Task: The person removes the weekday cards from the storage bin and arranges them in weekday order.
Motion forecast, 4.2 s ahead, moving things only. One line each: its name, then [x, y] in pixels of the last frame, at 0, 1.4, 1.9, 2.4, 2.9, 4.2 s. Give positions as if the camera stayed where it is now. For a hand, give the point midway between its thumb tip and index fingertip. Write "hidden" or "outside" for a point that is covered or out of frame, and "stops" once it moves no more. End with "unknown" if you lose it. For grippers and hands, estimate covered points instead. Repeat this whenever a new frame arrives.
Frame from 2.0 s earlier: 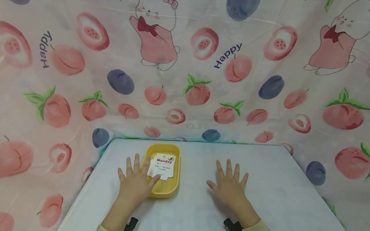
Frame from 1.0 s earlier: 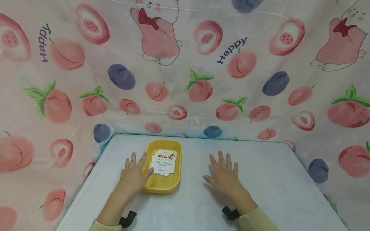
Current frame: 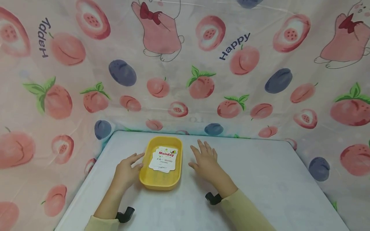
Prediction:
right hand: [191, 154] [167, 153] [161, 153] stops

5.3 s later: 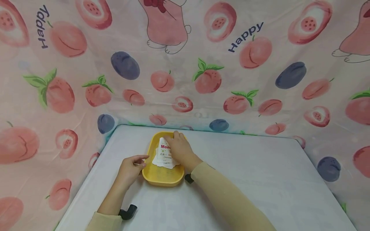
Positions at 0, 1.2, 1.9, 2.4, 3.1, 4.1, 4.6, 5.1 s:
white Monday card: [168, 151] [168, 153] [173, 148] [181, 147] [194, 151] [201, 154] stops
right hand: [168, 143] [173, 144] [179, 139] [187, 138] [199, 141] [205, 145] stops

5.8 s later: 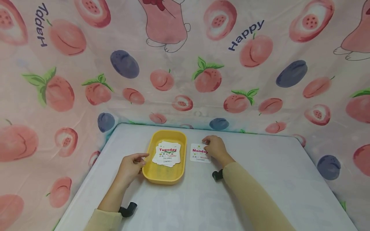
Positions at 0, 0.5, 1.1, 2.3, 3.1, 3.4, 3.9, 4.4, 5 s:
right hand: [205, 144] [205, 140] [199, 134] [173, 132] [161, 139] [161, 143] [162, 147] [167, 147] [166, 147]

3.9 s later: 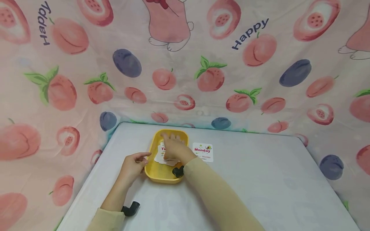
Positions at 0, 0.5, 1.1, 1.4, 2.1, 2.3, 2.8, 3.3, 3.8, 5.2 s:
white Tuesday card: [169, 152] [169, 151] [168, 150] [167, 149] [166, 149] [165, 149] [165, 149] [165, 150] [169, 147] [205, 147]
right hand: [164, 146] [169, 147] [168, 146] [168, 144] [166, 141] [165, 140] [169, 140] [171, 140] [175, 137] [211, 137]

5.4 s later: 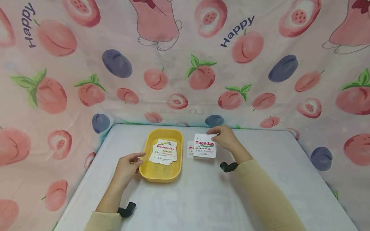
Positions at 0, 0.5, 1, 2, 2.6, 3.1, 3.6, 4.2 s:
white Tuesday card: [205, 146] [215, 148] [220, 150] stops
right hand: [210, 136] [220, 138] [223, 142] [224, 143] [224, 143] [223, 142] [222, 137] [214, 133]

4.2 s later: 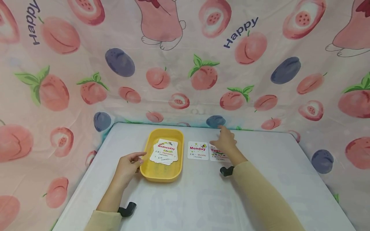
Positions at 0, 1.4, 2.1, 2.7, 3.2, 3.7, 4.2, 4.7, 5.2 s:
right hand: [215, 133] [191, 131] [176, 130] [164, 132] [161, 134] [159, 137] [164, 142] [163, 143] [163, 139]

